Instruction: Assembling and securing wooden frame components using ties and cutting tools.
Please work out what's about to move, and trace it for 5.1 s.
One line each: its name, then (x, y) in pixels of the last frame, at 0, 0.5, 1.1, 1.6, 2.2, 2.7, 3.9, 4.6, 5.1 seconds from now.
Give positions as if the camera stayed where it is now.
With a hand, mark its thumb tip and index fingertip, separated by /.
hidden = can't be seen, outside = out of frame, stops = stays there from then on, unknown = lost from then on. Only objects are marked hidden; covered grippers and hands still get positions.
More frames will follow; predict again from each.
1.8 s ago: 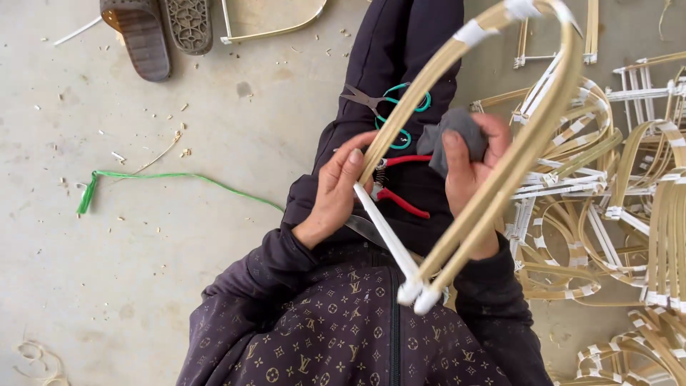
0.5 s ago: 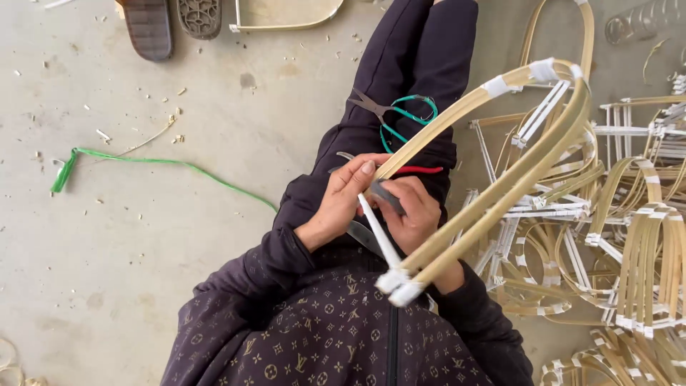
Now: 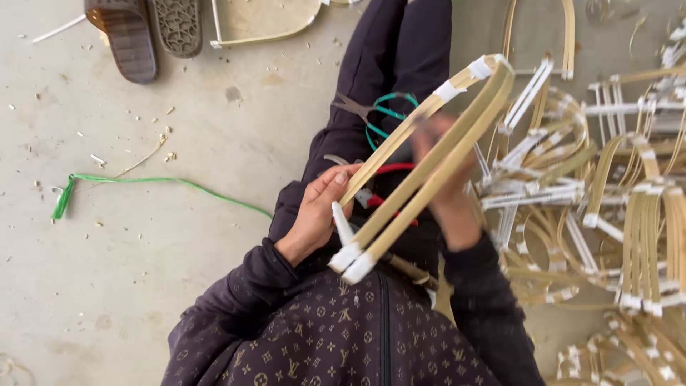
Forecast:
U-shaped bamboo frame with white crossbar: (420, 166) (400, 151) (413, 190) (357, 169) (372, 188) (393, 121) (441, 135) outside outside
U-shaped bamboo frame with white crossbar: (527, 107) (527, 107) (527, 107) (527, 107) (527, 107) (527, 107) (527, 107) (540, 118) (614, 121)
gray work glove: (423, 131) (401, 172) (416, 144) (396, 146) (397, 150) (402, 138) (453, 105) (379, 195) (379, 195)
left hand: (342, 169)/(363, 164) (334, 163)/(356, 157) (340, 193)/(356, 176) (354, 183)/(359, 168) (357, 201)/(365, 191) (335, 186)/(365, 197) (348, 220)/(363, 217) (356, 79)/(358, 30) (401, 110)/(414, 69)
right hand: (395, 138)/(403, 127) (379, 170)/(415, 118) (414, 123)/(427, 104) (380, 139)/(388, 139) (392, 139)/(402, 134) (396, 129)/(402, 129) (446, 93)/(450, 84) (484, 135)/(538, 100) (650, 201)/(657, 191)

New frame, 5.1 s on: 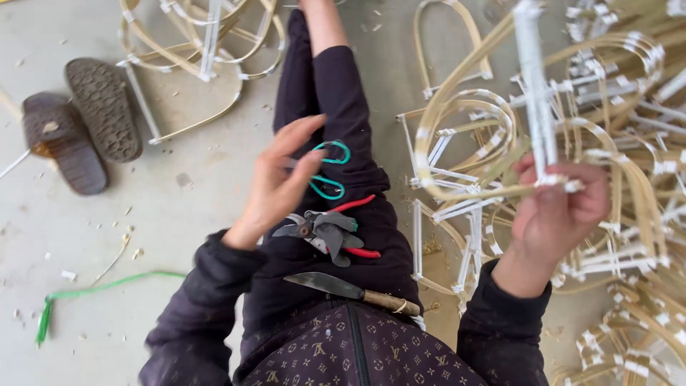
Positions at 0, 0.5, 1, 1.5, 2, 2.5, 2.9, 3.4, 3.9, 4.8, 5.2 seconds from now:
U-shaped bamboo frame with white crossbar: (498, 118) (345, 189) (311, 261) (280, 281) (295, 330) (301, 332) (300, 335) (304, 335) (301, 334) (295, 338) (250, 203)
gray work glove: (334, 234) (334, 234) (339, 244) (333, 136) (318, 123) stops
red-handled pruning shears: (319, 228) (319, 228) (319, 228) (319, 228) (367, 194) (402, 205) (405, 228) (398, 231) (376, 233) (348, 235) (363, 190)
left hand: (320, 155)/(319, 119) (299, 126)/(300, 96) (279, 194)/(290, 171) (284, 210)/(299, 196) (304, 239)/(319, 225) (309, 234)/(324, 227) (314, 237)/(327, 227) (317, 241)/(330, 230) (319, 244)/(332, 230) (313, 241)/(326, 222) (214, 223)/(194, 178)
right hand: (552, 179)/(558, 168) (422, 217)/(415, 212) (339, 242)/(331, 223) (341, 222)/(331, 186) (374, 209)/(370, 177) (384, 225)/(379, 200) (374, 246)/(364, 233) (369, 247)/(363, 230) (361, 244)/(355, 217) (358, 233)/(353, 219) (344, 222)/(338, 192)

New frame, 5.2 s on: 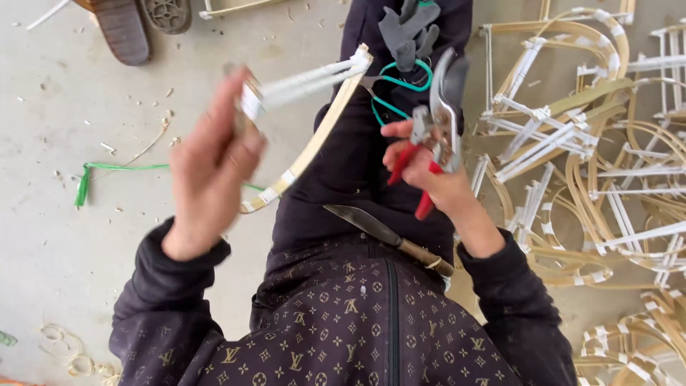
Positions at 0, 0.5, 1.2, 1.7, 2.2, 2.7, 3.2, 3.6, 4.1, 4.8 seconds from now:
U-shaped bamboo frame with white crossbar: (300, 123) (352, 244) (347, 267) (339, 274) (325, 272) (317, 276) (356, 104) (416, 133) (398, 137) (398, 153)
red-handled pruning shears: (435, 134) (410, 132) (457, 190) (411, 203) (404, 196) (401, 172) (369, 173) stops
left hand: (255, 139)/(237, 76) (372, 165)/(377, 138) (379, 180)/(393, 168) (375, 188)/(392, 178) (369, 193)/(387, 174) (366, 196)/(384, 186) (237, 103)/(221, 47) (363, 230)/(380, 199) (309, 123)/(306, 73) (346, 139)/(350, 111)
right hand: (399, 167)/(401, 130) (370, 171)/(371, 157) (441, 209)/(431, 194) (408, 215)/(409, 189) (403, 211)/(408, 165) (405, 181)/(412, 167) (402, 156)/(403, 119) (416, 141)/(412, 122) (429, 238)/(442, 194) (401, 277)/(411, 243)

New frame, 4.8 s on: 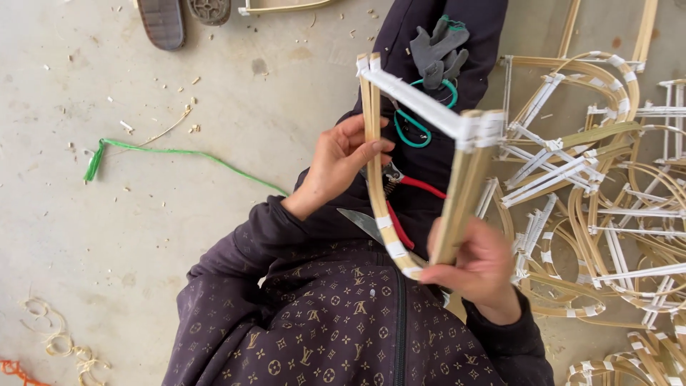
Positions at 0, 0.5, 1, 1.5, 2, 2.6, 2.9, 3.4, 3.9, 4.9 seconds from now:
U-shaped bamboo frame with white crossbar: (423, 166) outside outside stops
U-shaped bamboo frame with white crossbar: hidden hidden (615, 131) (601, 139) (529, 121) (557, 163) (633, 173) (479, 111) (455, 127) (475, 121)
left hand: (379, 145)/(385, 120) outside (325, 28)/(327, 7) (445, 85)/(457, 61) (406, 116)/(417, 99) (388, 121)/(402, 102) (386, 119)/(401, 100) (386, 85)/(439, 102) (381, 151)/(408, 167) (369, 92)/(380, 44)
right hand: (423, 277)/(436, 247) (530, 98)/(540, 80) (606, 109)/(608, 101) (633, 164)/(663, 131) (579, 122)/(592, 123) (622, 174)/(638, 154) outside (434, 229)/(418, 205) (482, 129)/(478, 102) (510, 195)/(504, 179)

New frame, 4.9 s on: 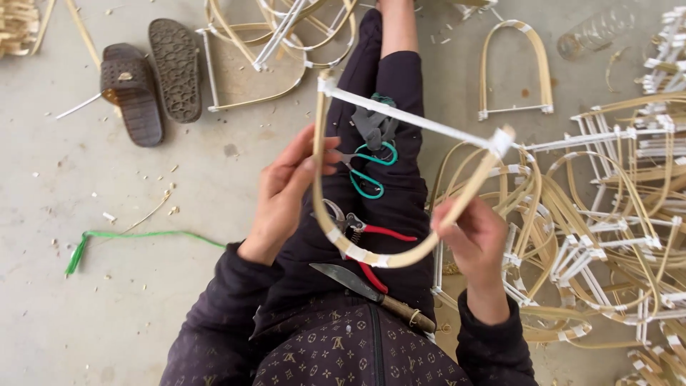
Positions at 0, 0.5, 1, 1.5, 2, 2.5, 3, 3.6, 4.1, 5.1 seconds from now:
U-shaped bamboo frame with white crossbar: (402, 172) (388, 204) (307, 229) (343, 214) (361, 226) (322, 292) (310, 309) (316, 316) (309, 322) (340, 185)
red-handled pruning shears: (356, 236) (356, 236) (356, 236) (356, 236) (356, 236) (369, 252) (451, 215) (385, 236) (379, 245) (360, 229)
left hand: (313, 160)/(317, 122) (335, 158)/(347, 133) (326, 159)/(340, 140) (265, 164)/(263, 120) (309, 276)/(346, 223) (348, 206)/(363, 191) (340, 222)/(355, 212) (349, 227)/(363, 215) (350, 235)/(367, 223) (252, 141)/(257, 113)
right hand: (443, 228)/(439, 215) (378, 302)/(392, 280) (360, 257)/(365, 221) (372, 233)/(372, 186) (368, 212)/(356, 193) (359, 263)/(361, 213) (431, 219)/(436, 185) (393, 255)/(386, 209) (387, 259)/(380, 212) (367, 252)/(363, 193)

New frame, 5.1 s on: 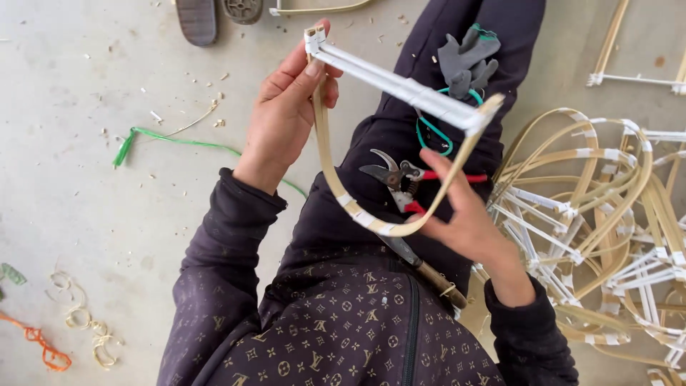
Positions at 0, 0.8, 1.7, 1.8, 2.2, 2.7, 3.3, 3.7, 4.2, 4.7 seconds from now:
U-shaped bamboo frame with white crossbar: (394, 134) (479, 123) outside outside outside outside outside hidden hidden hidden
U-shaped bamboo frame with white crossbar: (648, 41) (648, 41) outside outside (465, 125) (258, 193) (252, 238) (308, 235) (333, 231) (324, 207)
red-handled pruning shears: (405, 182) (405, 182) (405, 182) (405, 182) (405, 182) (396, 185) (460, 153) (449, 180) (466, 178) (420, 175)
left hand: (313, 63)/(324, 27) (422, 216)/(449, 153) (372, 59)/(362, 13) (376, 68)/(372, 21) (468, 203)/(543, 225) (298, 69)/(308, 41) (361, 134)/(384, 112) (388, 164)/(412, 145) (388, 165)/(406, 151) (395, 165)/(414, 148)
right hand: (413, 218)/(427, 152) (484, 151)/(478, 130) (593, 59)/(600, 53) (613, 67)/(621, 65) (594, 152)/(571, 112) (406, 209)/(418, 155) (454, 169)/(462, 144) (439, 196)/(452, 159) (450, 191)/(464, 162) (411, 204)/(439, 145)

